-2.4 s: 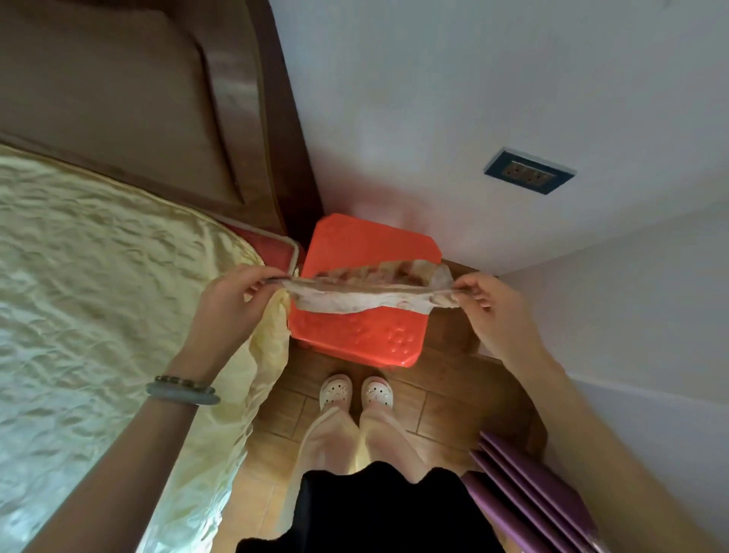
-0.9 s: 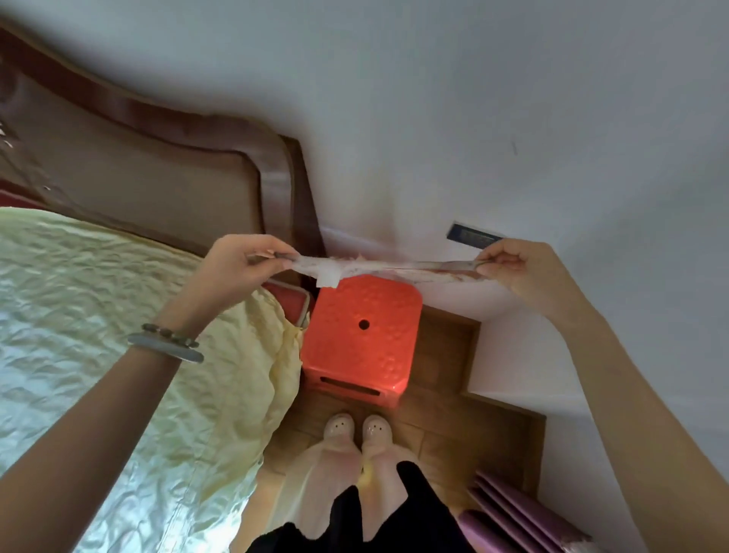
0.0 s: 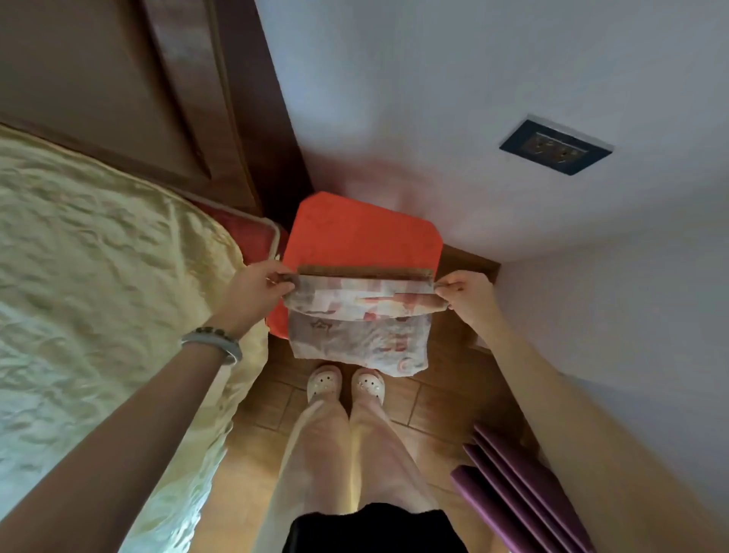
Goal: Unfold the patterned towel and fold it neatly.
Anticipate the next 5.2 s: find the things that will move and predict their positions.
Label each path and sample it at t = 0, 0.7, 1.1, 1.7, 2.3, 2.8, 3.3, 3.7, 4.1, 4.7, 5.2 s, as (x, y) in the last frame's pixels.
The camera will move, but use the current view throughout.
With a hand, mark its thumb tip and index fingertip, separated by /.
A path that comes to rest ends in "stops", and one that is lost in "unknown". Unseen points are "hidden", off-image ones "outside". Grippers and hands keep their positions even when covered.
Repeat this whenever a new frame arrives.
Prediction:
patterned towel: (362, 319) (361, 316) (363, 323) (367, 263) (368, 213) (351, 319) (353, 318) (353, 310) (351, 307) (352, 308) (330, 307)
left hand: (291, 284)/(296, 279) (298, 278)/(299, 270) (291, 295)/(291, 283) (243, 262)/(244, 244) (253, 205)/(254, 191) (275, 378)/(278, 368) (281, 310)/(283, 298) (289, 281)/(285, 274) (393, 350)/(391, 323) (433, 361)/(432, 332) (403, 335)/(375, 334)
right hand: (436, 290)/(433, 288) (432, 280)/(430, 277) (442, 290)/(436, 282) (499, 250)/(492, 239) (491, 214)/(483, 202) (425, 386)/(422, 384) (424, 311)/(423, 307) (423, 287)/(424, 283) (418, 290)/(419, 288) (415, 292)/(418, 288) (363, 284)/(368, 279)

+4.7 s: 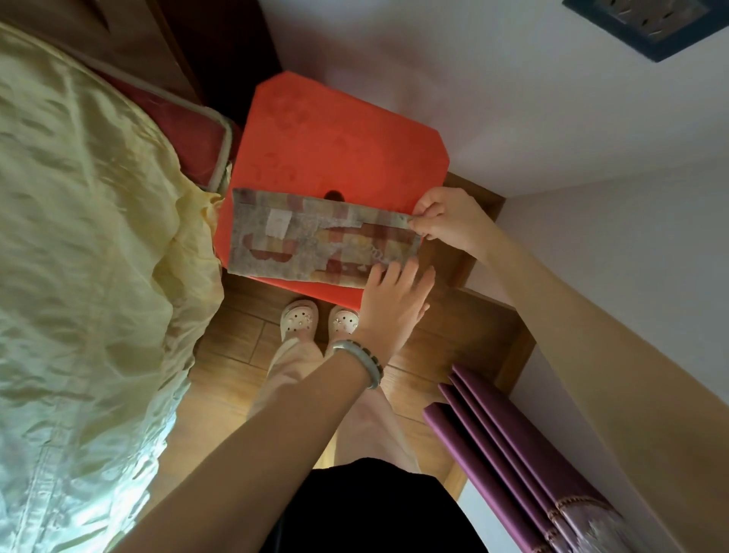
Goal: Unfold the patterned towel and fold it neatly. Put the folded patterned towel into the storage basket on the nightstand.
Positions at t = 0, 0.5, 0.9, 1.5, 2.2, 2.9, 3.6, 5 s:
patterned towel: (325, 239) (293, 237) (273, 244) (268, 245) (278, 234) (287, 241) hidden hidden
left hand: (421, 310)/(424, 275) (388, 280)/(352, 276) (274, 279)/(258, 271) (234, 264)/(211, 253) (248, 226)/(221, 210) (260, 238)/(254, 236) unknown
right hand: (407, 224)/(412, 219) (338, 208)/(345, 202) (256, 207)/(260, 202) (234, 194)/(226, 169) (303, 240)/(308, 228) (317, 240)/(314, 227) unknown

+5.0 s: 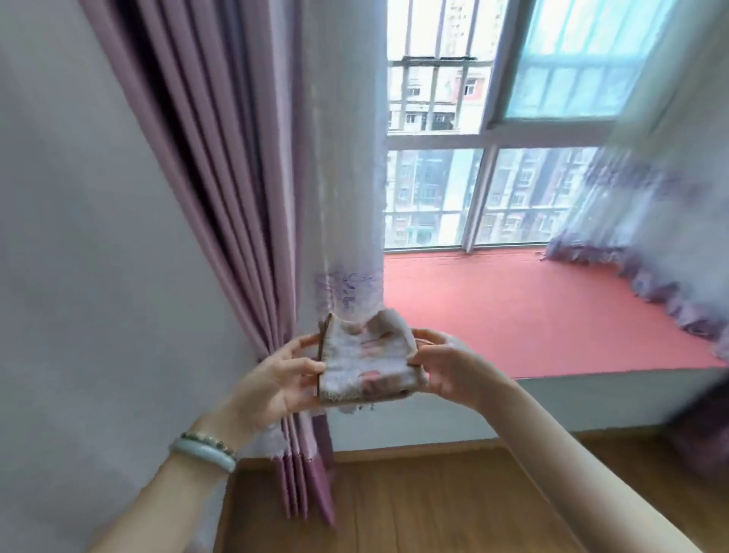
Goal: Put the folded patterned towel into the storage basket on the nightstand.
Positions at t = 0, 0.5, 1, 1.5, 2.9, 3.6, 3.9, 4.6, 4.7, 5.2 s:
patterned towel: (367, 359) (646, 354) outside outside outside hidden hidden hidden hidden hidden
left hand: (326, 376)/(332, 341) (606, 350)/(612, 319) outside outside outside unknown
right hand: (408, 365)/(389, 341) (686, 328)/(668, 338) outside outside outside unknown

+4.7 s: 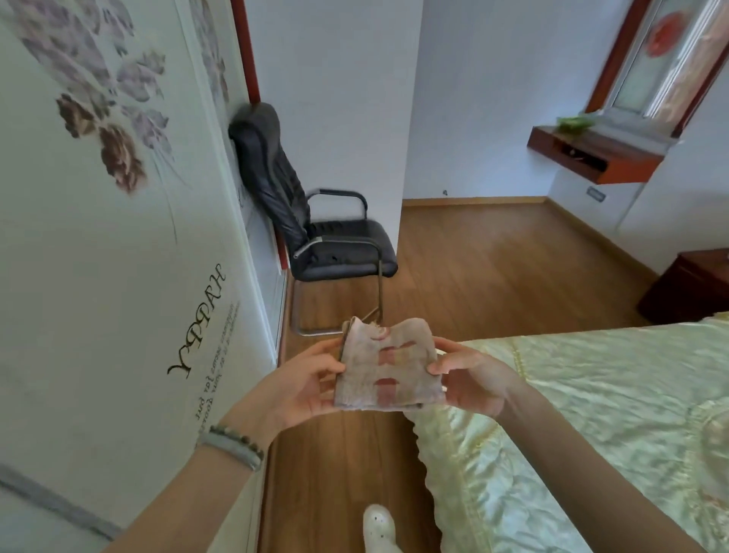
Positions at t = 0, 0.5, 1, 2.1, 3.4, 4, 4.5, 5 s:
patterned towel: (388, 366) (406, 227) (412, 188) (522, 150) (683, 149) outside outside outside
left hand: (349, 374)/(359, 347) (381, 233)/(387, 221) (393, 190)/(399, 183) (508, 146)/(517, 146) (671, 143)/(681, 147) outside outside outside
right hand: (425, 371)/(400, 347) (428, 222)/(409, 220) (426, 184)/(418, 184) (529, 150)/(532, 153) (688, 149)/(692, 151) outside outside outside

